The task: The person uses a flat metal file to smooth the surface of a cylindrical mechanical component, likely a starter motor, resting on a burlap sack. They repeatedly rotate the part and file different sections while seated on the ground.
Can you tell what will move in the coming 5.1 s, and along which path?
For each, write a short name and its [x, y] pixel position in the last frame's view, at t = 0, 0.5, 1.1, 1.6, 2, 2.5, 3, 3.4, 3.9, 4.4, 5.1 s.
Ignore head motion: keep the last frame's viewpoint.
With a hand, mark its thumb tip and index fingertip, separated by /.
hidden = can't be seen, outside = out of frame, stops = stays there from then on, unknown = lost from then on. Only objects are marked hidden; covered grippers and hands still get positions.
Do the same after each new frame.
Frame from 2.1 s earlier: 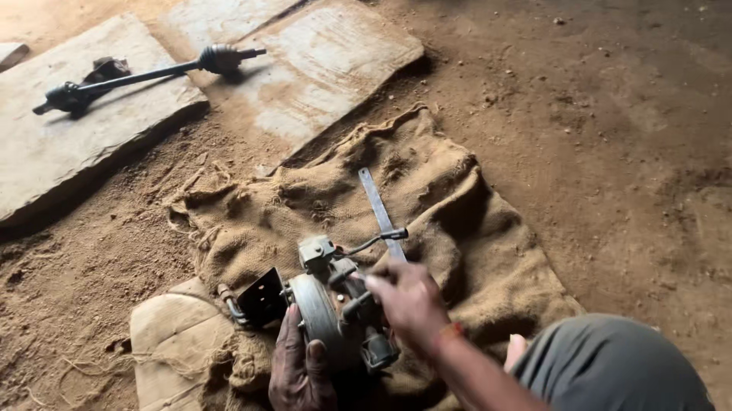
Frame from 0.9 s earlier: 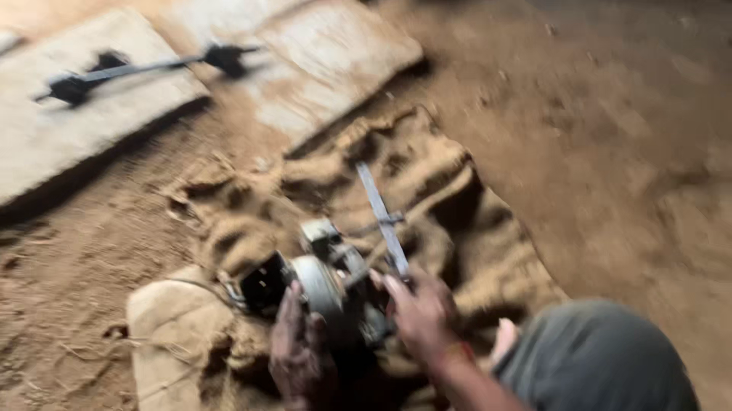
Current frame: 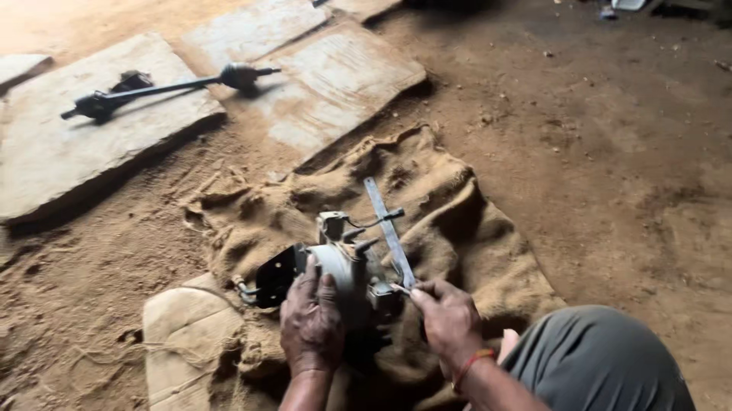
small thin brush-like tool: [401, 290] [386, 269] [385, 261] [402, 276] [389, 272] [380, 278] [381, 274] [366, 290] [364, 288] [364, 267] [345, 284]
left hand: [322, 280]/[304, 261] [328, 285]/[310, 264] [332, 282]/[313, 261] [328, 289]/[310, 267] [330, 288]/[313, 265] [332, 286]/[315, 264] [334, 283]/[317, 261] [335, 276]/[316, 256] [334, 276]/[316, 257] [338, 281]/[319, 261] [329, 275]/[314, 256]
right hand: [407, 284]/[403, 282] [400, 276]/[396, 276] [404, 271]/[404, 269] [400, 272]/[394, 270] [401, 276]/[399, 276] [394, 277]/[394, 282] [389, 271]/[395, 270] [372, 285]/[378, 281] [377, 284]/[374, 276] [373, 292]/[376, 290] [359, 306]/[361, 300]

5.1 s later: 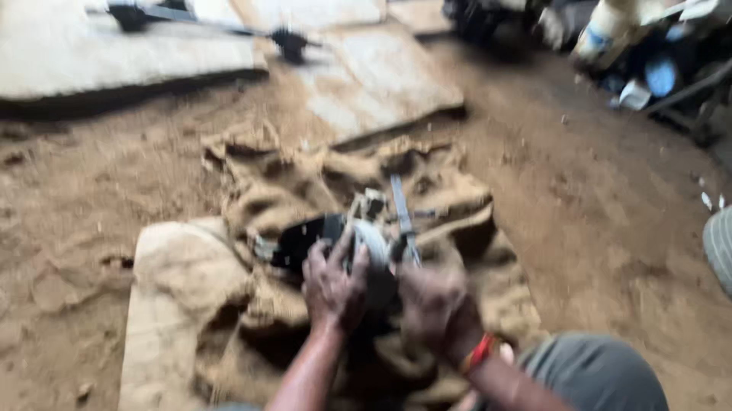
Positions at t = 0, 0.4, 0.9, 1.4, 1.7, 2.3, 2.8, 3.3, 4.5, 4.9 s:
cylindrical metal component with black bracket: [372, 263] [370, 270] [381, 263] [430, 262] [430, 262] [403, 265] [392, 273] [396, 279] [372, 271] [381, 258]
small thin brush-like tool: [396, 267] [392, 287] [426, 270] [469, 283] [484, 308] stops
dark grey rag: hidden hidden hidden [487, 314] [464, 312] [421, 260] [413, 260] [451, 244] [458, 246] [394, 229]
left hand: [369, 256]/[352, 234] [367, 257]/[348, 235] [370, 283]/[347, 270] [491, 286]/[479, 292] [466, 282]/[462, 289] [388, 222]/[367, 203] [379, 229]/[364, 204] [381, 229]/[365, 203] [323, 237]/[307, 222] [375, 282]/[354, 245]
right hand: [407, 291]/[409, 287] [416, 286]/[413, 273] [439, 284]/[431, 274] [471, 277]/[474, 268] [477, 289]/[464, 278] [429, 238]/[427, 234] [411, 249]/[398, 246] [457, 242]/[439, 230] [471, 233]/[453, 228] [401, 244]/[400, 221]

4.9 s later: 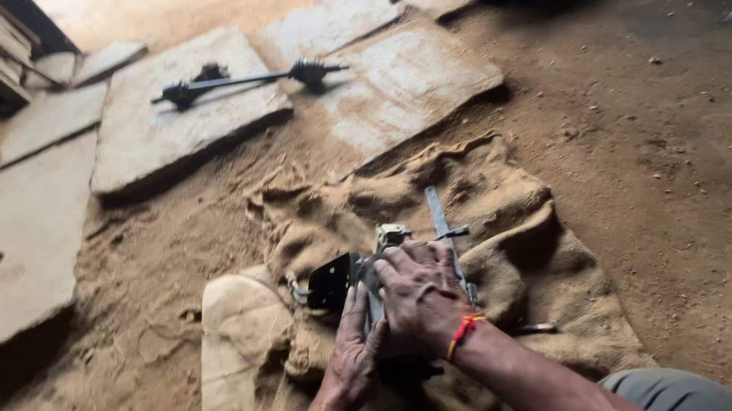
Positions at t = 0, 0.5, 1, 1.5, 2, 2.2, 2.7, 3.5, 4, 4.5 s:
cylindrical metal component with black bracket: [377, 297] [393, 300] [388, 309] [386, 307] [398, 279] [390, 291] [390, 308] [396, 317] [398, 312] [396, 309]
dark grey rag: [373, 272] [497, 163] [478, 382] [479, 382] [480, 382] [481, 382] [489, 353] [501, 309] [491, 366] [480, 345]
left hand: [384, 318]/[360, 279] [387, 315]/[361, 276] [397, 317]/[363, 274] [385, 319]/[358, 281] [388, 292]/[368, 259] [387, 295]/[366, 263] [384, 317]/[364, 281] [394, 321]/[370, 288] [390, 327]/[369, 293] [388, 328]/[383, 299]
right hand: [381, 287]/[380, 260] [461, 243]/[454, 229] [493, 353]/[491, 331] [502, 341]/[502, 325] [507, 286]/[508, 274] [489, 306]/[488, 294] [533, 317]/[529, 308] [535, 289]/[526, 281] [510, 284]/[498, 276] [522, 303]/[500, 291]

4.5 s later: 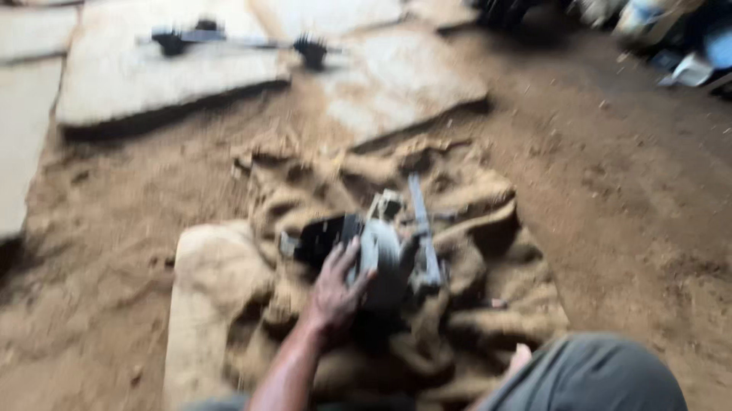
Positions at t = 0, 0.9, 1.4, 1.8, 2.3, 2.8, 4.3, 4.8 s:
cylindrical metal component with black bracket: [382, 261] [382, 259] [373, 235] [376, 193] [378, 186] [376, 183] [375, 187] [374, 190]
small thin brush-like tool: [484, 304] [484, 304] [484, 304] [484, 304] [484, 304] [484, 304] [440, 185] [392, 155]
dark grey rag: [456, 296] [446, 259] [422, 244] [422, 164] [425, 153] [499, 182] [495, 208] [495, 208]
left hand: [366, 283]/[367, 255] [331, 248]/[316, 245] [338, 233]/[326, 232] [320, 235]/[304, 208] [388, 239]/[343, 170] [388, 219]/[343, 180] [384, 226]/[338, 186] [390, 230]/[344, 189]
right hand: [497, 263]/[478, 253] [451, 296]/[432, 251] [430, 256]/[425, 231] [408, 173]/[424, 172] [403, 174]/[415, 172] [493, 202]/[501, 194] [459, 204]/[443, 194] [408, 191]/[395, 169]

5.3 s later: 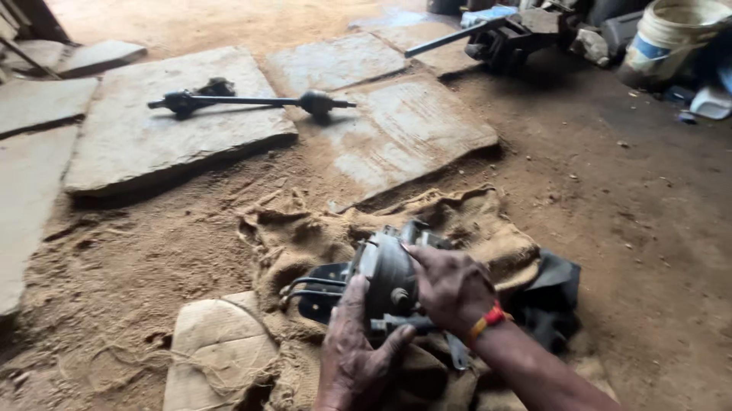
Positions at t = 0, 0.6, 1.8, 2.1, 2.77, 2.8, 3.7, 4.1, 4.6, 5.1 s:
small thin brush-like tool: [405, 247] [411, 282] [406, 287] [405, 259] [409, 269] [410, 267] [408, 286] [415, 273] [417, 289] [426, 302]
left hand: [411, 329]/[355, 275] [414, 332]/[362, 277] [413, 335]/[358, 280] [412, 342]/[355, 280] [400, 327]/[352, 279] [401, 328]/[352, 280] [403, 326]/[353, 276] [400, 320]/[353, 273] [398, 318]/[354, 275] [394, 315]/[347, 277]
right hand: [418, 271]/[410, 253] [420, 300]/[406, 270] [414, 301]/[401, 273] [415, 280]/[406, 261] [420, 298]/[412, 271] [420, 297]/[412, 272] [431, 304]/[418, 286] [424, 290]/[417, 270] [435, 324]/[426, 299] [454, 323]/[445, 311]

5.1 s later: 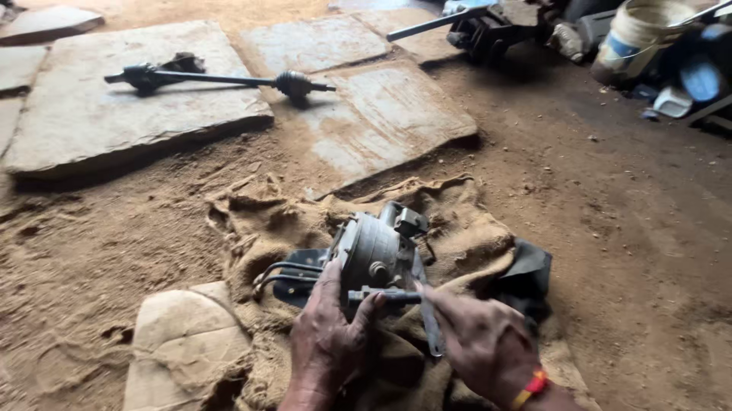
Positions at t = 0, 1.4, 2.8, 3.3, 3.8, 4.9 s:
small thin brush-like tool: [409, 282] [416, 261] [411, 269] [409, 276] [416, 259] [421, 262]
right hand: [437, 303]/[428, 291] [433, 278]/[423, 255] [431, 288]/[419, 266] [429, 290]/[415, 268] [435, 278]/[429, 258] [430, 285]/[417, 270]

